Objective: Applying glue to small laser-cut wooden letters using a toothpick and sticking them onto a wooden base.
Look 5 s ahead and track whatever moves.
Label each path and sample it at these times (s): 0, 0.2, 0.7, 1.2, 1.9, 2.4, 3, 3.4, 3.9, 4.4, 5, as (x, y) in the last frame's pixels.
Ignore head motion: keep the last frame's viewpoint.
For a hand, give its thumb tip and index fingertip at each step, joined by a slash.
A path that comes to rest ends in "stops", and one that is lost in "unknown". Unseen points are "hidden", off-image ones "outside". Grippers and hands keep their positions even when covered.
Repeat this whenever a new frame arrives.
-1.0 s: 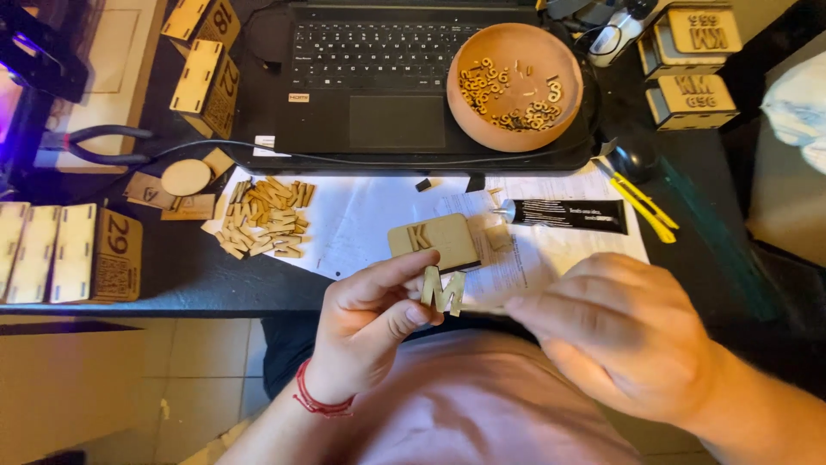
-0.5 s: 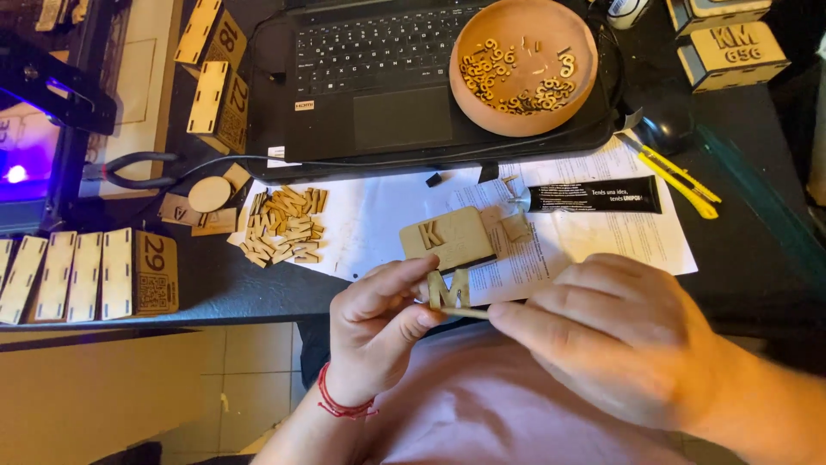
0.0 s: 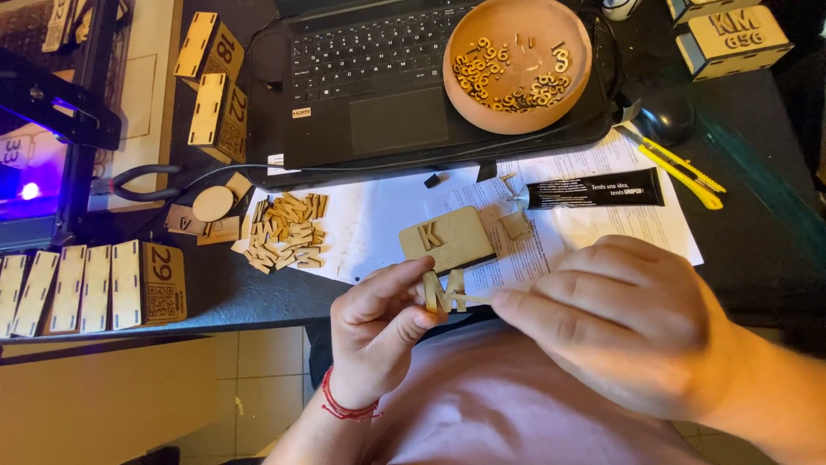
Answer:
laser-cut wooden letter M: (444, 292) (442, 294) (442, 296) (440, 290) (449, 232) (458, 222) (460, 221) (464, 220) (461, 220) (455, 208) (439, 196)
thin wooden glue stick: (472, 300) (475, 285) (472, 286) (497, 313) (559, 244) (565, 241) (561, 236) (562, 236) (560, 236) (540, 244) (460, 241)
left hand: (431, 317)/(420, 263) (432, 318)/(421, 264) (432, 323)/(422, 266) (427, 318)/(418, 264) (443, 250)/(445, 215) (464, 228)/(442, 221) (466, 232)/(454, 215) (469, 237)/(464, 204) (467, 234)/(458, 205) (427, 226)/(422, 205) (432, 240)/(439, 211)
right hand: (522, 317)/(502, 293) (552, 313)/(505, 288) (532, 302)/(501, 290) (556, 344)/(545, 320) (579, 250)/(569, 248) (592, 249)/(581, 247) (595, 248)/(584, 246) (593, 247)/(584, 243) (592, 246)/(582, 243) (562, 251)/(547, 238) (469, 218)/(473, 228)

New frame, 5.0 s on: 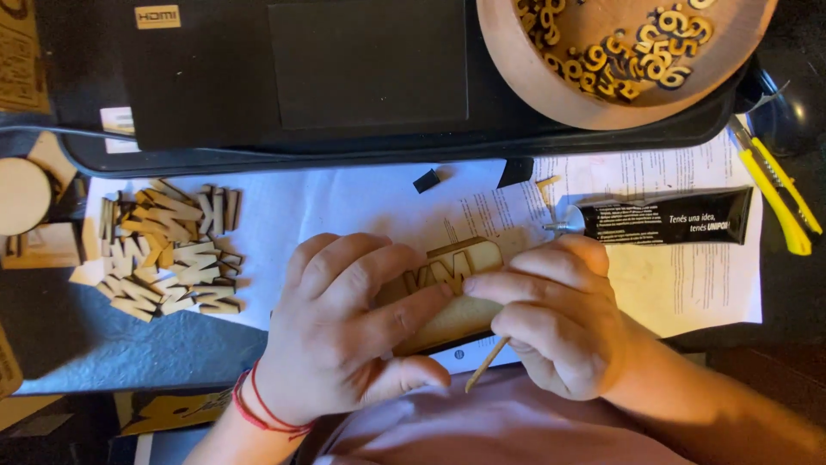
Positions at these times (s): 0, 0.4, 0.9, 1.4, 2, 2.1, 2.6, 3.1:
left hand: (445, 385)/(449, 290) (428, 380)/(435, 291) (429, 360)/(435, 278) (433, 359)/(440, 283) (431, 352)/(436, 284) stops

